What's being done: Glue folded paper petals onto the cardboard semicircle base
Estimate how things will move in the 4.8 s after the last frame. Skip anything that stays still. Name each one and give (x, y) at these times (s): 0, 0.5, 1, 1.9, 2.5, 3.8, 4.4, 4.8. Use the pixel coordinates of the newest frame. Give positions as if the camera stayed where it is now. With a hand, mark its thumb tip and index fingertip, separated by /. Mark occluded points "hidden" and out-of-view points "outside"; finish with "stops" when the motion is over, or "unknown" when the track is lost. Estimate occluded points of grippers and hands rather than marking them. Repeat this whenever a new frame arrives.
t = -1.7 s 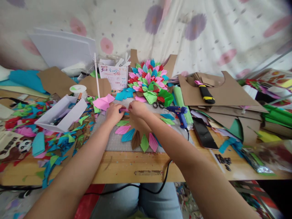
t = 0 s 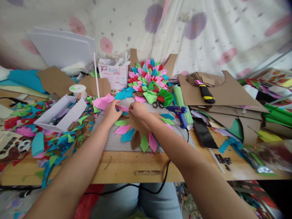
cardboard semicircle with colorful petals: (139, 124) (139, 124) (139, 124) (139, 124) (139, 124) (142, 110) (138, 111) (134, 121)
folded pink paper petal: (124, 109) (124, 109) (124, 109) (123, 109) (124, 108) (129, 85) (165, 99) (162, 117)
left hand: (121, 110)/(122, 102) (122, 111)/(122, 103) (121, 110)/(121, 102) (113, 107)/(116, 100) (112, 106)/(114, 100) unknown
right hand: (130, 109)/(130, 110) (131, 109)/(130, 109) (130, 109)/(128, 109) (130, 109)/(128, 109) (134, 107)/(130, 106) (145, 101)/(145, 100) (144, 117)/(144, 109) (142, 131)/(142, 129)

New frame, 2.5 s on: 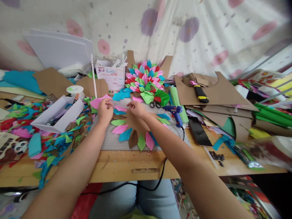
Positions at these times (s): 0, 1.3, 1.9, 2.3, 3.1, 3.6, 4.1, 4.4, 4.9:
cardboard semicircle with colorful petals: (136, 123) (138, 110) (134, 111) (130, 120) (132, 121) (131, 120) (133, 122) (135, 125) (131, 125)
folded pink paper petal: (121, 109) (126, 86) (161, 99) (159, 117) hidden hidden (156, 128) (159, 126) (164, 124)
right hand: (131, 108)/(128, 106) (142, 101)/(142, 100) (141, 116)/(140, 109) (139, 130)/(139, 129) (152, 118)/(148, 115) (147, 117)/(142, 116) (148, 117)/(144, 117) (149, 114)/(145, 114) (135, 126)/(134, 114)

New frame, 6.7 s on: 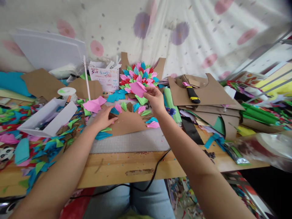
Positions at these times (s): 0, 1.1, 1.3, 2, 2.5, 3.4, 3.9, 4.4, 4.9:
small stack of pink paper pieces: (138, 89) (91, 110) (91, 111) (91, 110) (92, 112) stops
pink paper piece for a petal: hidden hidden hidden hidden hidden hidden (91, 110) (110, 116) (128, 121)
left hand: (116, 117)/(115, 106) (87, 112)/(83, 103) (86, 117)/(82, 109) (93, 119)/(91, 120) (88, 112)/(85, 109) (84, 104)/(85, 104) (96, 118)/(93, 118) unknown
right hand: (143, 95)/(143, 90) (134, 117)/(133, 112) (132, 121)/(130, 118) (132, 121)/(130, 118) (132, 120)/(131, 118) (133, 120)/(131, 118) (132, 120)/(130, 118) (132, 119)/(130, 117) (140, 113)/(138, 112)

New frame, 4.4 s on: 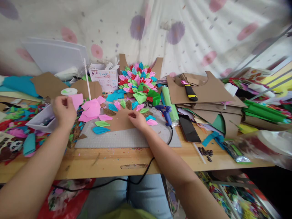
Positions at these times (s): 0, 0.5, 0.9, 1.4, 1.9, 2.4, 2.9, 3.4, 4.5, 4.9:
pink paper piece for a petal: (108, 114) (125, 119) (121, 118) (124, 116) stops
right hand: (130, 117)/(128, 115) (136, 111)/(135, 110) (127, 120)/(125, 120) (127, 120)/(127, 120) (129, 119)/(127, 118) (130, 119)/(127, 119) stops

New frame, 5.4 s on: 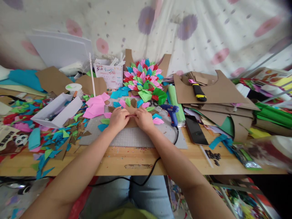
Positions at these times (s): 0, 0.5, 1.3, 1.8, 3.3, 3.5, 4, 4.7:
left hand: (129, 115)/(129, 118) (131, 115)/(130, 117) (129, 115)/(125, 116) (129, 114)/(128, 113) (126, 108)/(122, 104) (131, 112)/(126, 106) (130, 112)/(124, 105) (127, 110)/(123, 104)
right hand: (134, 116)/(133, 117) (135, 115)/(135, 116) (137, 115)/(137, 116) (139, 115)/(139, 116) (138, 114)/(138, 115) (137, 115)/(137, 116) stops

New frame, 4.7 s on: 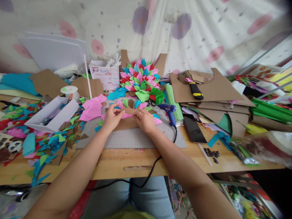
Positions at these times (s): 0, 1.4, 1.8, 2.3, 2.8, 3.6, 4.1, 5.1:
pink paper piece for a petal: (127, 116) (126, 110) (126, 109) (127, 111) (123, 116) (112, 126) (112, 126) (113, 122)
left hand: (125, 111)/(120, 105) (128, 112)/(121, 104) (127, 112)/(120, 104) (129, 115)/(123, 105) (107, 106)/(103, 99) (96, 106)/(95, 100) (109, 111)/(110, 109) (120, 125)/(116, 126)
right hand: (134, 116)/(133, 117) (134, 115)/(135, 117) (133, 115)/(135, 117) (135, 114)/(136, 116) (132, 118)/(132, 120) (122, 125)/(122, 126) (122, 126)/(122, 127) (126, 123)/(126, 124)

